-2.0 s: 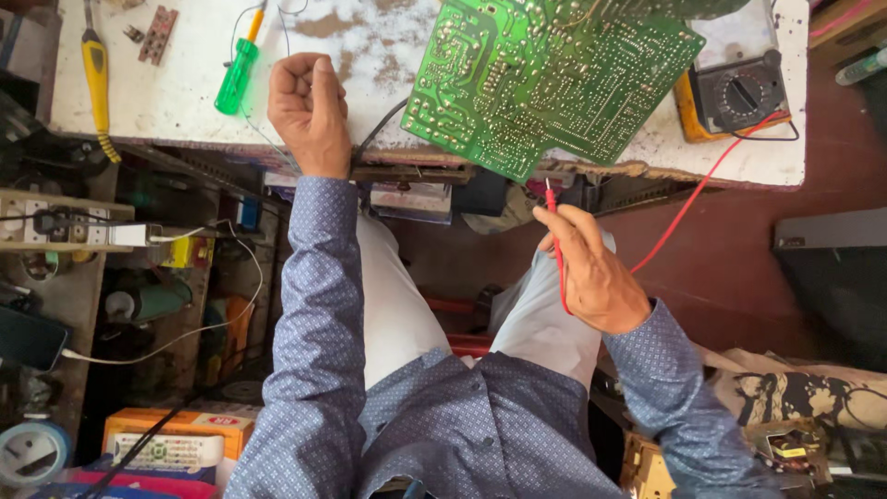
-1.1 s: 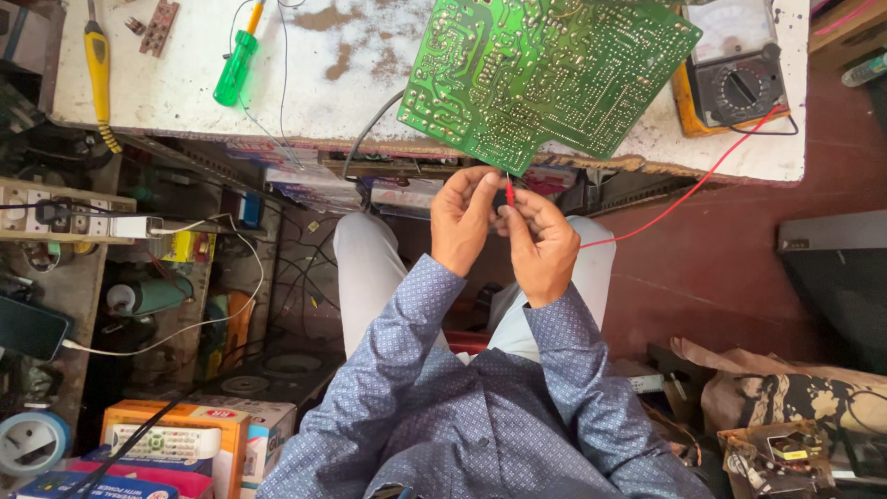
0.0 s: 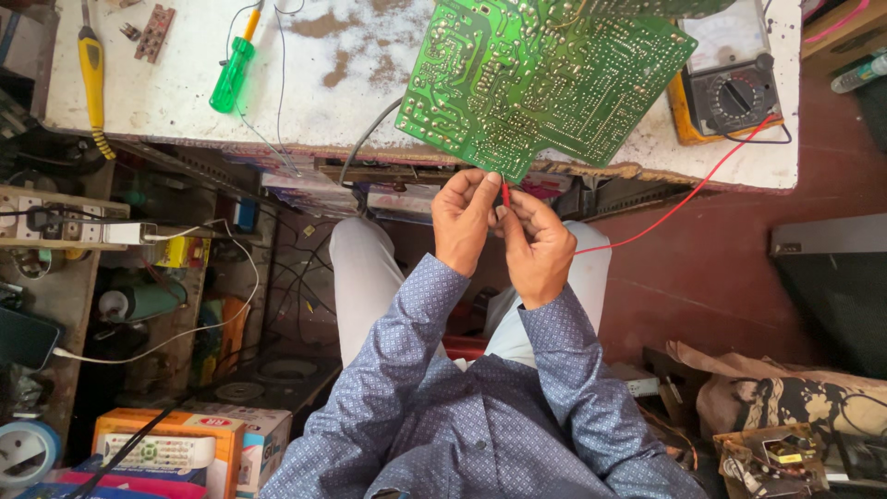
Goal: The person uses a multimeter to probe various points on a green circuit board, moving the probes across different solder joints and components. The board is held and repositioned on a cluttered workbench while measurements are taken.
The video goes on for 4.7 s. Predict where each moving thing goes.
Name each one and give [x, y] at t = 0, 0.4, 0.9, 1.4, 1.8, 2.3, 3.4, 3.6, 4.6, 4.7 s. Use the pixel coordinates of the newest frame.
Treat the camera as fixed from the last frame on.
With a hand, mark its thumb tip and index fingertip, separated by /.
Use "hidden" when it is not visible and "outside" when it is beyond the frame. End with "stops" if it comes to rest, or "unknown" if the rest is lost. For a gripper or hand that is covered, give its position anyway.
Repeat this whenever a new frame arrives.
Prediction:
red multimeter probe: [507, 207] [509, 206] [512, 212] [523, 232] [541, 226] [604, 194] [555, 109] stops
left hand: [492, 177]/[497, 181] [492, 176]/[496, 184] [490, 181]/[495, 184] [495, 181]/[500, 190] [491, 181]/[497, 194] [359, 129]/[362, 176] [308, 62]/[299, 121] stops
right hand: [503, 206]/[506, 186] [505, 207]/[505, 190] [512, 219]/[512, 200] [521, 237]/[523, 221] [535, 238]/[544, 221] [583, 218]/[596, 178] [548, 104]/[564, 99] [546, 104]/[560, 100] stops

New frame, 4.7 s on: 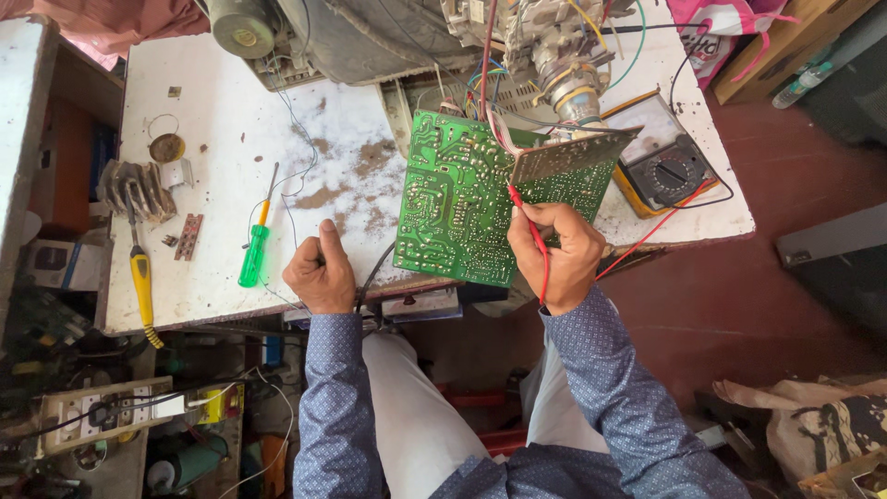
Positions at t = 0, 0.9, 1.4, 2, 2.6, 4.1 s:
red multimeter probe: [525, 215] [534, 213] [517, 216] [518, 209] [517, 209] [506, 206]
right hand: [518, 211]/[529, 209] [525, 203]/[538, 204] [509, 212]/[521, 209] [507, 206]/[520, 204] [509, 208]/[521, 205] [494, 206]/[505, 199]

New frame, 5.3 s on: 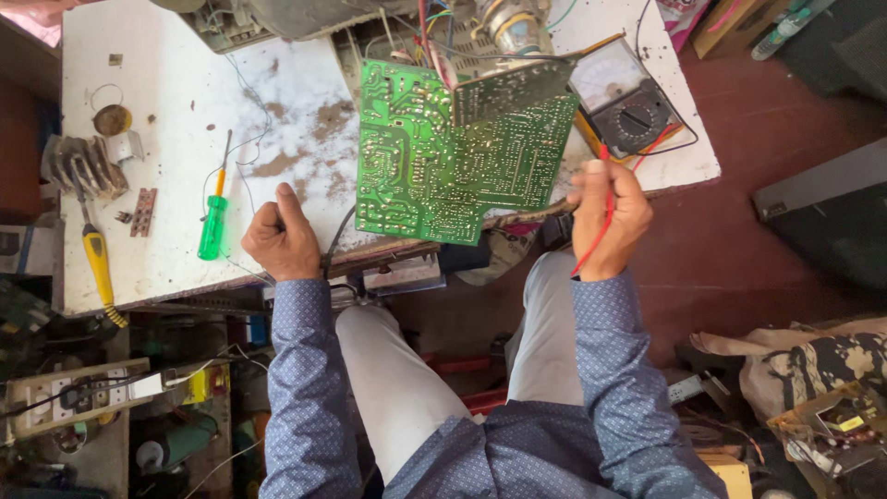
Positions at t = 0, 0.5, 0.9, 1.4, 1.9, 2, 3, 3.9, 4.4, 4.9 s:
red multimeter probe: [607, 177] [582, 189] [578, 181] [576, 175] [575, 169] [573, 170] [586, 204] [473, 160] [464, 149] [461, 153]
right hand: [596, 165]/[587, 167] [528, 181]/[573, 149] [517, 167]/[567, 142] [512, 166]/[568, 142] [509, 162]/[566, 143] [509, 163]/[564, 142] [572, 187]/[565, 186] [465, 160]/[472, 152] [456, 148]/[458, 137] [450, 147]/[456, 138]

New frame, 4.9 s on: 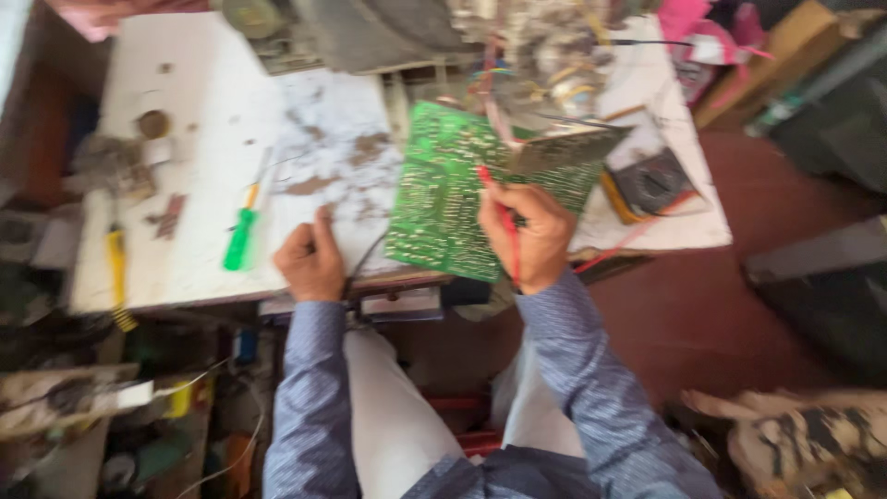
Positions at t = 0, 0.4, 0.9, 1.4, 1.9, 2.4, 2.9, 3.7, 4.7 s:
red multimeter probe: [496, 198] [496, 200] [497, 201] [496, 200] [496, 200] [495, 196] [489, 202] [504, 219] [558, 233]
right hand: [486, 192]/[494, 185] [484, 196]/[492, 185] [486, 197]/[494, 187] [485, 196]/[494, 185] [485, 196]/[493, 185] [483, 190]/[491, 180] [476, 199]/[483, 188] [491, 202]/[499, 194] [548, 232]/[557, 219]

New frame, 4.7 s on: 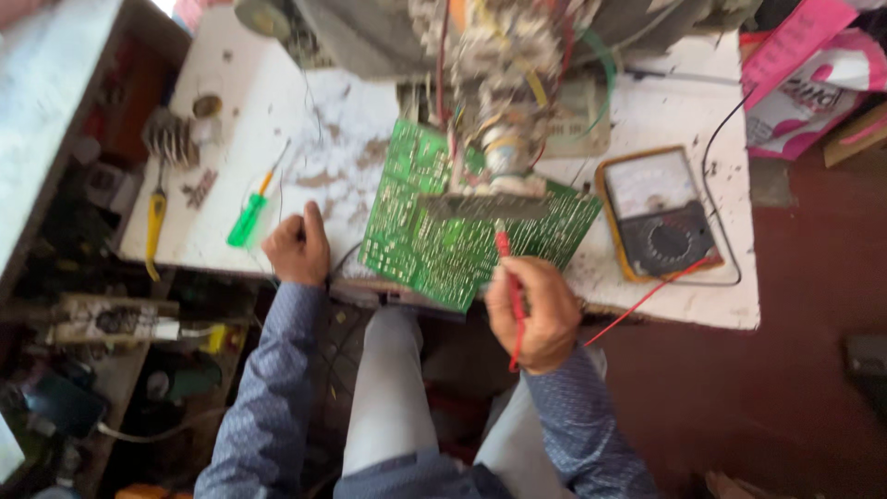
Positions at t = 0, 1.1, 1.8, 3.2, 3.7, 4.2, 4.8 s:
red multimeter probe: [510, 274] [607, 364] [679, 354] [595, 280] [598, 279] [587, 282] [521, 337]
large green circuit board: [468, 219] [468, 219] [468, 219] [466, 222] [484, 220] [476, 221] [461, 239]
left hand: [311, 202]/[308, 238] [297, 198]/[293, 242] [467, 409]/[454, 406] [496, 403]/[490, 397] [488, 392]/[487, 389] stops
right hand: [500, 270]/[510, 258] [574, 362]/[590, 344] [646, 327]/[657, 327] [542, 279]/[575, 249] [536, 272]/[577, 246] [524, 273]/[558, 243] [502, 326]/[514, 320]

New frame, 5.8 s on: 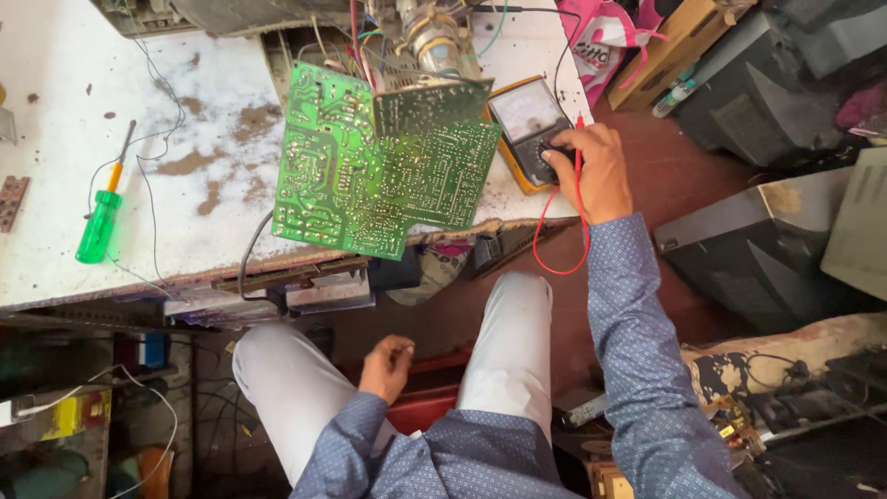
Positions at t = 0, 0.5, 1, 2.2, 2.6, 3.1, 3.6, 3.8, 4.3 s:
red multimeter probe: [579, 150] [557, 166] [494, 223] [376, 223] [551, 165] [550, 169] [550, 169] [555, 172] [387, 226]
yellow and black analog multimeter: [536, 132] [536, 132] [536, 132] [536, 132] [536, 132] [522, 135] [525, 136] [524, 135] [510, 135]
left hand: [410, 346]/[410, 344] [176, 212]/[182, 227] [212, 199]/[209, 221] [206, 202]/[205, 230] [202, 199]/[203, 233] [200, 204]/[203, 234] [201, 202]/[204, 228] [205, 198]/[204, 225] [209, 196]/[208, 221]
right hand: [550, 156]/[558, 143] [538, 171]/[539, 164] [483, 213]/[479, 200] [364, 218]/[370, 210] [529, 150]/[535, 145] [525, 159]/[535, 159] [533, 164]/[531, 156] [533, 166]/[541, 153] [372, 222]/[381, 212]

